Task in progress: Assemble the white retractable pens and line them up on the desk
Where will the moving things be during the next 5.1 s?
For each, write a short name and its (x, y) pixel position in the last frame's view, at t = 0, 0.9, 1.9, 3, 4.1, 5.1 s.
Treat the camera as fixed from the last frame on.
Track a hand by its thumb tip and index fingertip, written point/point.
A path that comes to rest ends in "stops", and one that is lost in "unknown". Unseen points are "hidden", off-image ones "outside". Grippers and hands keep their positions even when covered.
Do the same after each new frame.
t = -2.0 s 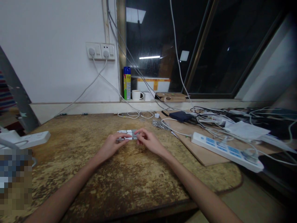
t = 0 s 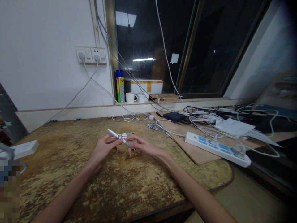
white retractable pen with grey grip: (122, 139) (142, 139) (142, 139) (126, 140) (125, 163) (125, 163)
left hand: (123, 139)/(121, 137) (119, 139)/(124, 140) (119, 139)/(123, 140) (125, 144)/(126, 138) (118, 165)/(119, 165) (116, 146)/(118, 143)
right hand: (129, 144)/(125, 143) (151, 123)/(150, 130) (150, 124)/(148, 126) (130, 142)/(129, 140) (133, 167)/(133, 163) (130, 163)/(130, 162)

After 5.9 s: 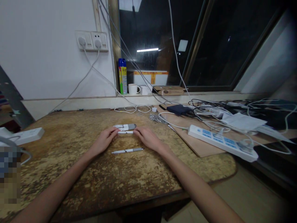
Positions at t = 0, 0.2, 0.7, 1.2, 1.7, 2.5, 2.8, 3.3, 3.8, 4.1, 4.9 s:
white retractable pen with grey grip: (126, 132) (127, 134) (126, 136) (126, 134) (126, 134) (123, 131) (122, 131) (121, 131) (118, 129) (116, 128) (114, 127)
left hand: (119, 131)/(122, 132) (125, 137)/(126, 135) (123, 137)/(124, 141) (123, 136)/(122, 142) (122, 136)/(121, 143) (121, 134)/(128, 130) (121, 134)/(127, 131) (120, 134)/(127, 132) (116, 130)/(119, 126) (117, 130)/(119, 128) (115, 129)/(117, 126)
right hand: (134, 132)/(134, 135) (135, 131)/(137, 137) (131, 135)/(132, 137) (129, 136)/(130, 135) (129, 134)/(129, 134) (134, 129)/(131, 129) (136, 126)/(134, 127) (133, 129)/(133, 134) (138, 124)/(137, 126) (140, 124)/(138, 123) (141, 123)/(139, 122)

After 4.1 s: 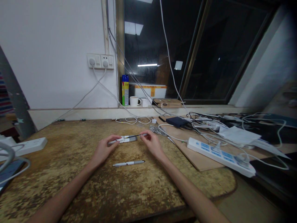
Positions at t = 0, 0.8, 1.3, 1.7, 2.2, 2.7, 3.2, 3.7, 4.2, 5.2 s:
right hand: (142, 136)/(140, 135) (143, 135)/(141, 134) (143, 135)/(141, 134) (143, 134)/(141, 135) (142, 133)/(141, 135) (142, 133)/(141, 135) (143, 132)/(141, 139) (143, 133)/(141, 141) (136, 140)/(135, 142) (137, 138)/(136, 137)

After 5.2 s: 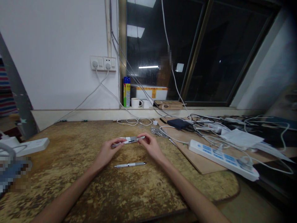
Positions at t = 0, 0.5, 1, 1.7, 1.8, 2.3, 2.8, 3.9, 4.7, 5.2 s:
white retractable pen with grey grip: (126, 142) (128, 144) (128, 145) (129, 145) (129, 146) (129, 148) (124, 143) (142, 137) stops
left hand: (124, 143)/(127, 141) (126, 145)/(129, 143) (127, 146)/(130, 144) (127, 147)/(129, 144) (129, 148)/(130, 145) (129, 149)/(129, 147) (126, 142)/(125, 140) (118, 144)/(121, 144) stops
right hand: (139, 139)/(137, 138) (135, 144)/(133, 142) (136, 143)/(133, 142) (136, 143)/(133, 143) (136, 141)/(133, 144) (136, 142)/(133, 144) (131, 146)/(128, 143) (149, 123)/(147, 129) (149, 123)/(145, 127) (149, 123)/(145, 127)

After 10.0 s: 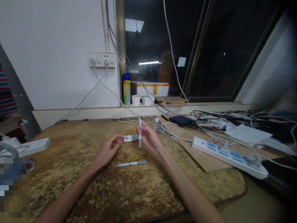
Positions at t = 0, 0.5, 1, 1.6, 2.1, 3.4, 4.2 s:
white retractable pen with grey grip: (140, 133) (127, 146) (131, 161) stops
left hand: (122, 142)/(125, 140) (124, 146)/(124, 146) (122, 163)/(122, 163) (119, 147)/(116, 152) (116, 144)/(119, 143) (128, 144)/(130, 141) (127, 144)/(130, 144)
right hand: (141, 127)/(141, 125) (130, 147)/(131, 147) (138, 161)/(139, 161) (144, 144)/(146, 150) (146, 144)/(143, 144) (135, 142)/(136, 142) (134, 143)/(133, 144)

